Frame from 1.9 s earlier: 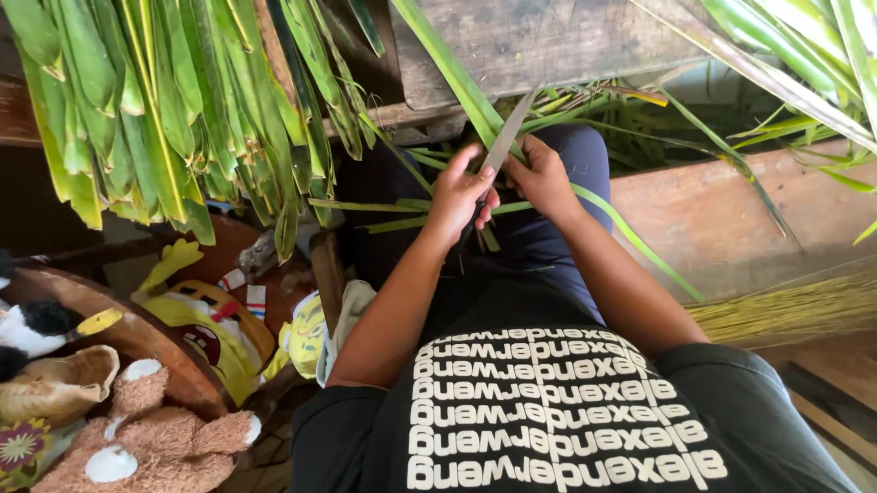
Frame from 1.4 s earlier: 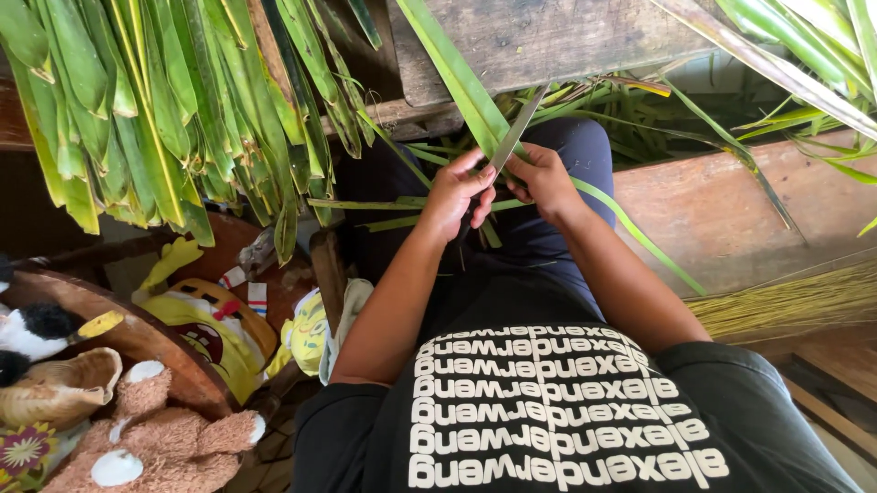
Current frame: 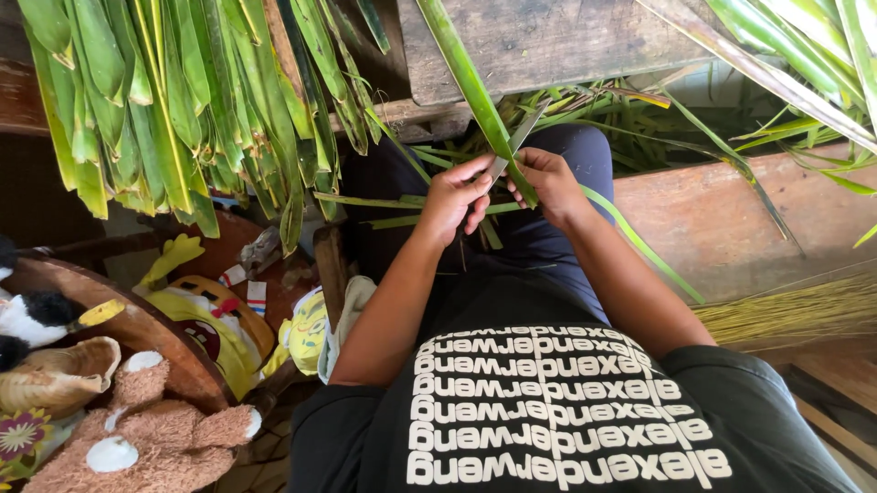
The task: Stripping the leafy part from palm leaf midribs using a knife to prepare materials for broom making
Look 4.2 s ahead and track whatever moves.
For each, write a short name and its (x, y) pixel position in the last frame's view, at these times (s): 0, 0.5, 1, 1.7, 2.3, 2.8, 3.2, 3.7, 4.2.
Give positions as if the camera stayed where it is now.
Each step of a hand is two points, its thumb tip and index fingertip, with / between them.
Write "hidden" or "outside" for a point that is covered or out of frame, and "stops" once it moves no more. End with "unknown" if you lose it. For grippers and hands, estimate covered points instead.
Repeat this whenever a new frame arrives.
knife with black handle: (503, 157) (474, 133) (487, 138) (497, 136) (485, 129) (493, 136) (497, 141) (484, 123) (506, 137)
long green palm leaflet: (477, 96) (467, 105) (479, 105) (488, 121) (485, 126) (494, 131) (498, 134) (494, 134) (510, 138)
left hand: (489, 178)/(492, 153) (467, 151)/(463, 127) (480, 162)/(477, 136) (489, 161)/(482, 136) (479, 153)/(471, 127) (488, 158)/(482, 131) (493, 161)/(487, 138) (481, 145)/(472, 124) (502, 161)/(494, 136)
right hand: (512, 162)/(509, 167) (513, 186)/(508, 191) (510, 177)/(499, 159) (515, 151)/(501, 146) (518, 182)/(512, 179) (509, 167)/(504, 161) (512, 163)/(507, 161) (524, 180)/(515, 173) (524, 163)/(519, 161)

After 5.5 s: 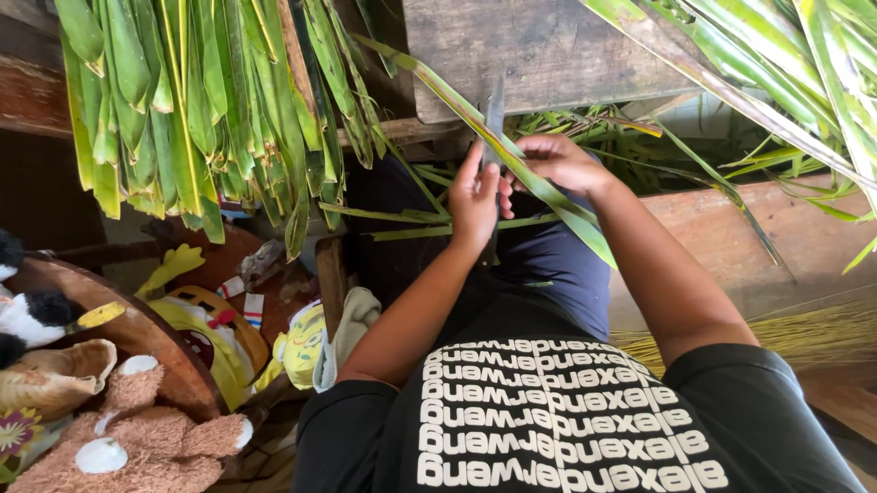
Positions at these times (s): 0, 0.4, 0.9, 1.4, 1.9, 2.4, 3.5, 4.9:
knife with black handle: (492, 148) (466, 134) (444, 134) (470, 148) (453, 135) (460, 145) (513, 164) (504, 149)
long green palm leaflet: (502, 148) (494, 145) (493, 141) (495, 120) (468, 124) (412, 107) (425, 73) (434, 76)
left hand: (492, 167)/(477, 142) (466, 152)/(448, 126) (446, 146)/(427, 122) (471, 154)/(449, 123) (453, 144)/(441, 111) (460, 150)/(451, 116) (508, 177)/(500, 130) (497, 162)/(492, 133)
right hand: (518, 167)/(507, 161) (524, 172)/(517, 169) (534, 166)/(527, 165) (525, 145)/(522, 146) (511, 157)/(506, 158) (519, 164)/(517, 168) (531, 145)/(525, 154) (525, 157)/(520, 145)

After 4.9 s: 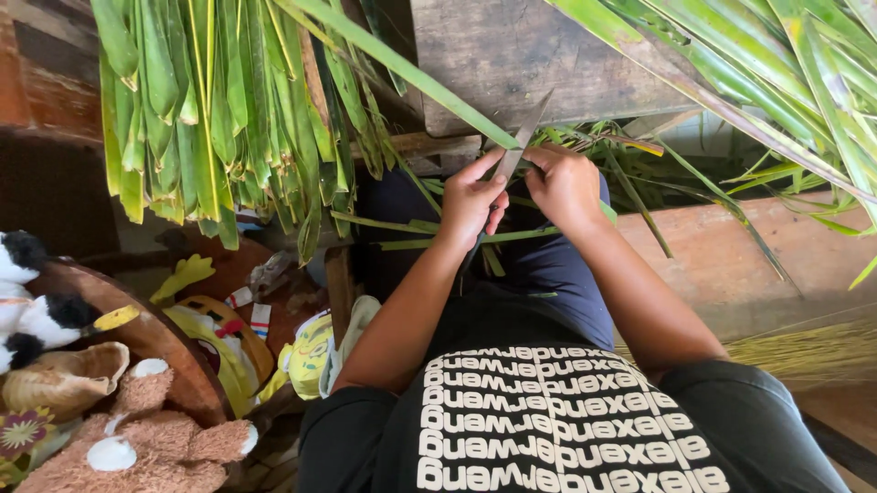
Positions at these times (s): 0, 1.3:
long green palm leaflet: (441, 93) (480, 125)
right hand: (529, 173)/(524, 161) (514, 188)/(506, 188)

